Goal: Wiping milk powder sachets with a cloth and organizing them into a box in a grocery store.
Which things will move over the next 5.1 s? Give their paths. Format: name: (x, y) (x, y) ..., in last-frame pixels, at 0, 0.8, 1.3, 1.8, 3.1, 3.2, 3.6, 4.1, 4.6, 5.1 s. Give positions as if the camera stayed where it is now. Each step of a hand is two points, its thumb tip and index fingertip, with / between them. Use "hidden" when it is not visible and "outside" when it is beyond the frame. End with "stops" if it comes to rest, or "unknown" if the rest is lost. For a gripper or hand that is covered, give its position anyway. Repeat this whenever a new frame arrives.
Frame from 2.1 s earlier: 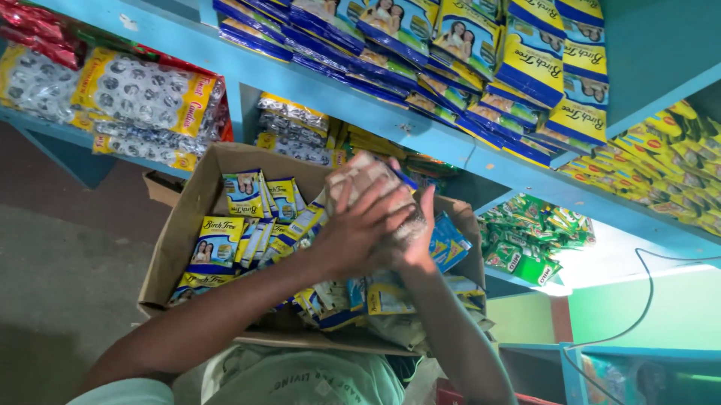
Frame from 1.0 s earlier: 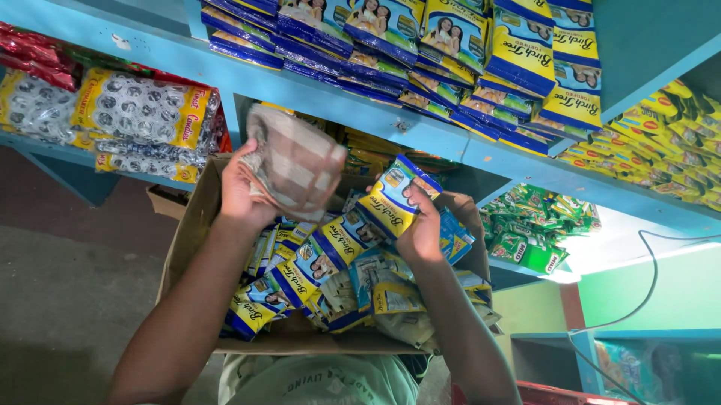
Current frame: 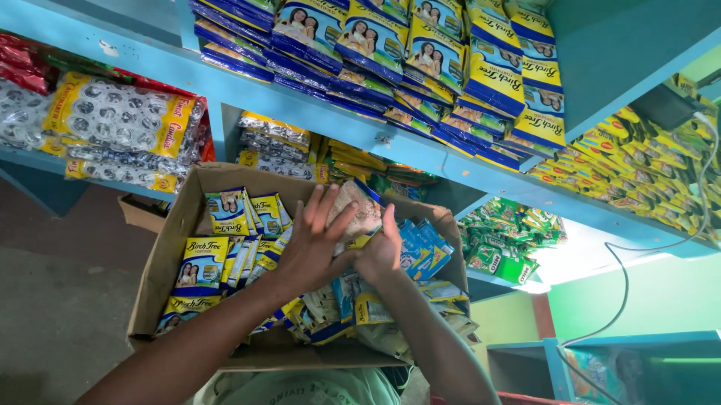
beige checked cloth: (355, 211) (341, 205) (319, 195) (333, 228) (342, 199) (340, 201) (327, 197) (340, 207) (358, 237) (297, 203)
strip of yellow-blue Birch Tree sachets: (360, 234) (365, 230) (371, 224) (383, 220) (359, 225) (360, 221) (350, 230) (356, 233) (363, 205) (364, 226)
left hand: (361, 245)/(354, 200) (342, 230)/(339, 187) (315, 216)/(313, 176) (349, 223)/(340, 216) (352, 224)/(352, 198) (358, 231)/(360, 203) (341, 214)/(343, 185) (345, 222)/(334, 198) (352, 253)/(358, 238) (289, 196)/(300, 174)
right hand: (397, 200)/(353, 198) (416, 200)/(369, 190) (403, 208)/(397, 202) (408, 199)/(399, 196) (397, 212)/(352, 200) (391, 219)/(350, 206) (386, 220)/(345, 206) (387, 215)/(347, 205) (417, 212)/(366, 202) (417, 223)/(382, 199)

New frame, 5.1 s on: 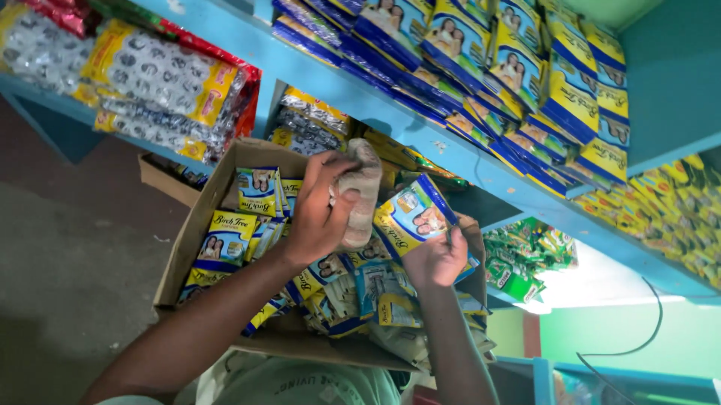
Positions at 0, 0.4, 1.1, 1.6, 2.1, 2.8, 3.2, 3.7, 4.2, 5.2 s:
beige checked cloth: (358, 191) (400, 229) (348, 221) (344, 225) (342, 200) (359, 207) (356, 217) (357, 217) (366, 210) (362, 198)
strip of yellow-blue Birch Tree sachets: (406, 223) (327, 223) (402, 225) (399, 218) (378, 230) (384, 223) (408, 219) (423, 210) (419, 217) (411, 217)
left hand: (355, 184)/(364, 162) (418, 262)/(414, 241) (362, 202)/(363, 189) (370, 229)/(370, 201) (358, 196)/(345, 174) (361, 216)/(364, 197) (363, 228)/(365, 207) (358, 240)/(364, 219) (369, 240)/(372, 223) (366, 225)/(369, 210)
right hand: (461, 229)/(428, 198) (450, 238)/(408, 217) (464, 236)/(431, 201) (448, 220)/(421, 192) (412, 231)/(378, 210) (399, 222)/(375, 221) (447, 202)/(412, 194) (497, 204)/(436, 185) (469, 227)/(430, 182) (460, 222)/(414, 184)

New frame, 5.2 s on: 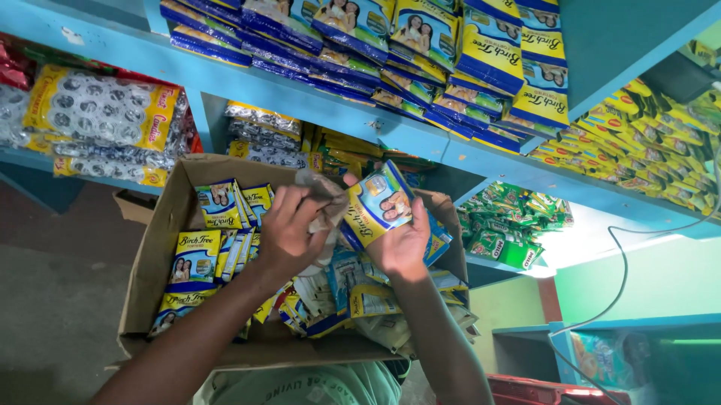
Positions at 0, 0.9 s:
beige checked cloth: (323, 197) (367, 222)
strip of yellow-blue Birch Tree sachets: (375, 206) (367, 185)
left hand: (333, 222)/(332, 208) (360, 259)/(372, 232)
right hand: (423, 201)/(373, 172) (400, 206)/(357, 190)

